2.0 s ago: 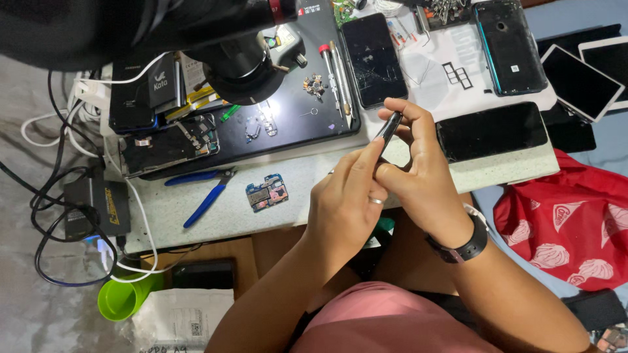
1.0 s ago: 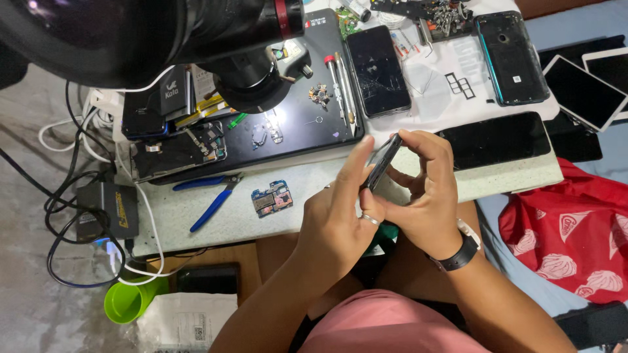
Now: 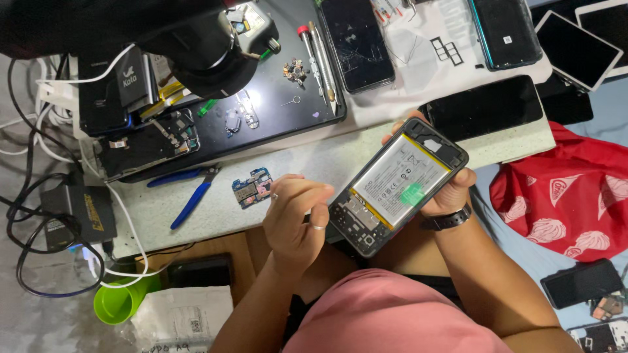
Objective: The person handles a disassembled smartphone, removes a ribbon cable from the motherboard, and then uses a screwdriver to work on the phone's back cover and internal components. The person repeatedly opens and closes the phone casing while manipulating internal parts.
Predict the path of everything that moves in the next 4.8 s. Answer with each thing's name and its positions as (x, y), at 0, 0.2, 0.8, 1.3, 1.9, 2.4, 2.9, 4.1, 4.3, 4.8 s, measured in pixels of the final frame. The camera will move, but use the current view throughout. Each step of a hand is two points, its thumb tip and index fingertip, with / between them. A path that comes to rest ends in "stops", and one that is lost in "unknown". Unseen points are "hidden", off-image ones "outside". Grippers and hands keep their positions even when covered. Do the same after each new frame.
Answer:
opened smartphone with exposed battery: (397, 186) (394, 189) (390, 162) (352, 149) (354, 151) (355, 152) (392, 146) (378, 138) (380, 137) (397, 136)
thin dark phone midframe: (397, 186) (394, 189) (390, 162) (352, 149) (354, 151) (355, 152) (392, 146) (377, 137) (378, 136) (392, 132)
left hand: (322, 198)/(326, 193) (333, 200)/(335, 194) (371, 213)/(342, 152) (338, 186)/(321, 138) (342, 192)/(325, 139) (344, 193)/(328, 141) (375, 195)/(367, 159) (363, 172)/(364, 138) (362, 174)/(363, 138) (371, 175)/(372, 140)
right hand: (461, 175)/(413, 118) (456, 179)/(407, 118) (437, 168)/(413, 105) (397, 161)/(395, 126) (400, 163)/(398, 129) (402, 163)/(398, 130) (429, 151)/(441, 114) (364, 166)/(383, 130) (358, 168)/(382, 131) (394, 156)/(421, 122)

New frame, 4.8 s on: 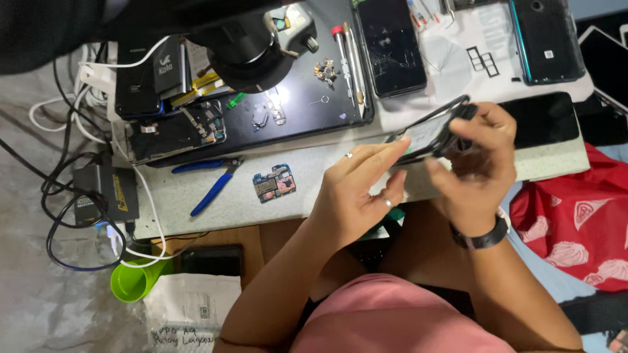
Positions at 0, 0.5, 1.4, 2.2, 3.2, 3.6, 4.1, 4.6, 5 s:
opened smartphone with exposed battery: (430, 137) (435, 124) (411, 135) (418, 143) (429, 120) (430, 137) (429, 136) (391, 178) (389, 173)
thin dark phone midframe: (425, 132) (431, 120) (407, 131) (413, 138) (426, 116) (428, 132) (426, 130) (389, 176) (384, 173)
left hand: (400, 175)/(405, 139) (398, 162)/(406, 142) (372, 168)/(380, 148) (371, 171)/(379, 153) (374, 168)/(382, 147) (369, 175)/(374, 158) (368, 172)/(373, 155) (378, 151)/(382, 134) (382, 150)/(387, 115)
right hand: (423, 158)/(455, 125) (439, 151)/(475, 115) (387, 169)/(425, 128) (396, 169)/(437, 131) (413, 144)/(443, 106) (422, 155)/(439, 113) (423, 160)/(438, 112) (404, 199)/(394, 205) (393, 192)/(378, 209)

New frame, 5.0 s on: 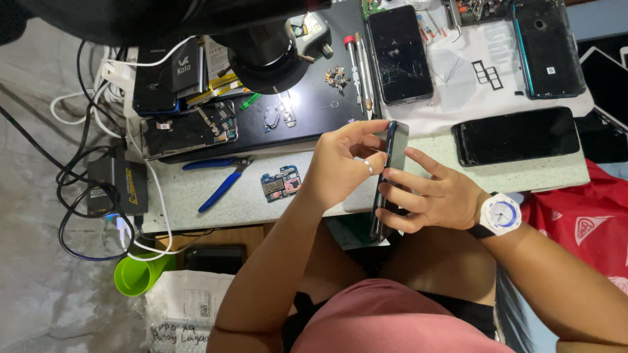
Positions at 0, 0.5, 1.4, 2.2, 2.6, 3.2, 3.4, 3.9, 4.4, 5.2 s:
opened smartphone with exposed battery: (390, 179) (392, 175) (402, 128) (402, 137) (399, 147) (385, 151) (397, 148) (456, 128) (434, 145) (371, 160)
thin dark phone midframe: (386, 179) (383, 176) (400, 126) (400, 133) (392, 139) (368, 141) (363, 140) (370, 160) (361, 158) (332, 152)
left hand: (384, 157)/(389, 125) (378, 153)/(388, 121) (382, 155)/(386, 128) (381, 161)/(383, 139) (369, 172)/(376, 132) (348, 170)/(357, 136) (337, 158)/(339, 132) (323, 175)/(325, 155) (313, 177)/(308, 161) (269, 181)/(262, 165)
right hand: (393, 198)/(379, 213) (402, 201)/(377, 211) (380, 164)/(419, 112) (383, 172)/(419, 115) (390, 172)/(417, 110) (387, 174)/(395, 116) (390, 175)/(406, 111) (489, 123)/(441, 105) (477, 129)/(422, 122) (378, 162)/(376, 128)

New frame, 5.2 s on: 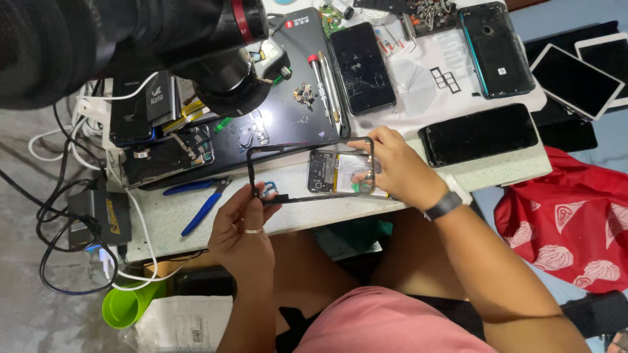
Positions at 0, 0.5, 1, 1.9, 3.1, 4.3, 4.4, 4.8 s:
opened smartphone with exposed battery: (353, 174) (358, 178) (358, 178) (354, 179) (376, 173) (353, 169) stops
thin dark phone midframe: (310, 171) (356, 162) (506, 47) (499, 65) stops
left hand: (254, 203)/(246, 188) (300, 182)/(298, 163) (310, 177)/(310, 168) (301, 180)/(303, 176) (338, 184)/(336, 163) (303, 164)/(308, 148) stops
right hand: (360, 175)/(353, 143) (368, 198)/(371, 151) (486, 74)/(548, 39) (371, 201)/(374, 155) (409, 172)/(414, 147) (399, 159)/(401, 140) (401, 160)/(401, 140) (407, 159)/(405, 141)

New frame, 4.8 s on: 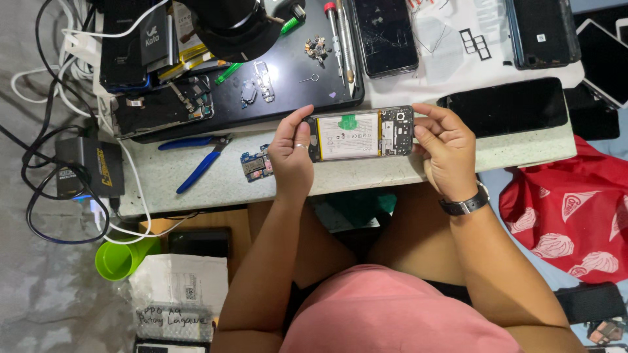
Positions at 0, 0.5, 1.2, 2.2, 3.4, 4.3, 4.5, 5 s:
slim metal repair tool: (348, 43) (348, 43) (348, 43) (348, 43) (355, 18) (338, 183) (350, 187) (355, 189)
left hand: (306, 123)/(310, 107) (309, 123)/(313, 108) (343, 172)/(333, 121) (322, 91)/(320, 89) (358, 51)/(361, 49) (361, 173)/(359, 168) (361, 180)/(365, 173) (367, 180)/(369, 173)
right hand: (418, 128)/(418, 107) (418, 127)/(419, 106) (403, 138)/(401, 121) (408, 137)/(408, 134) (414, 135)/(412, 128) (406, 145)/(404, 142) stops

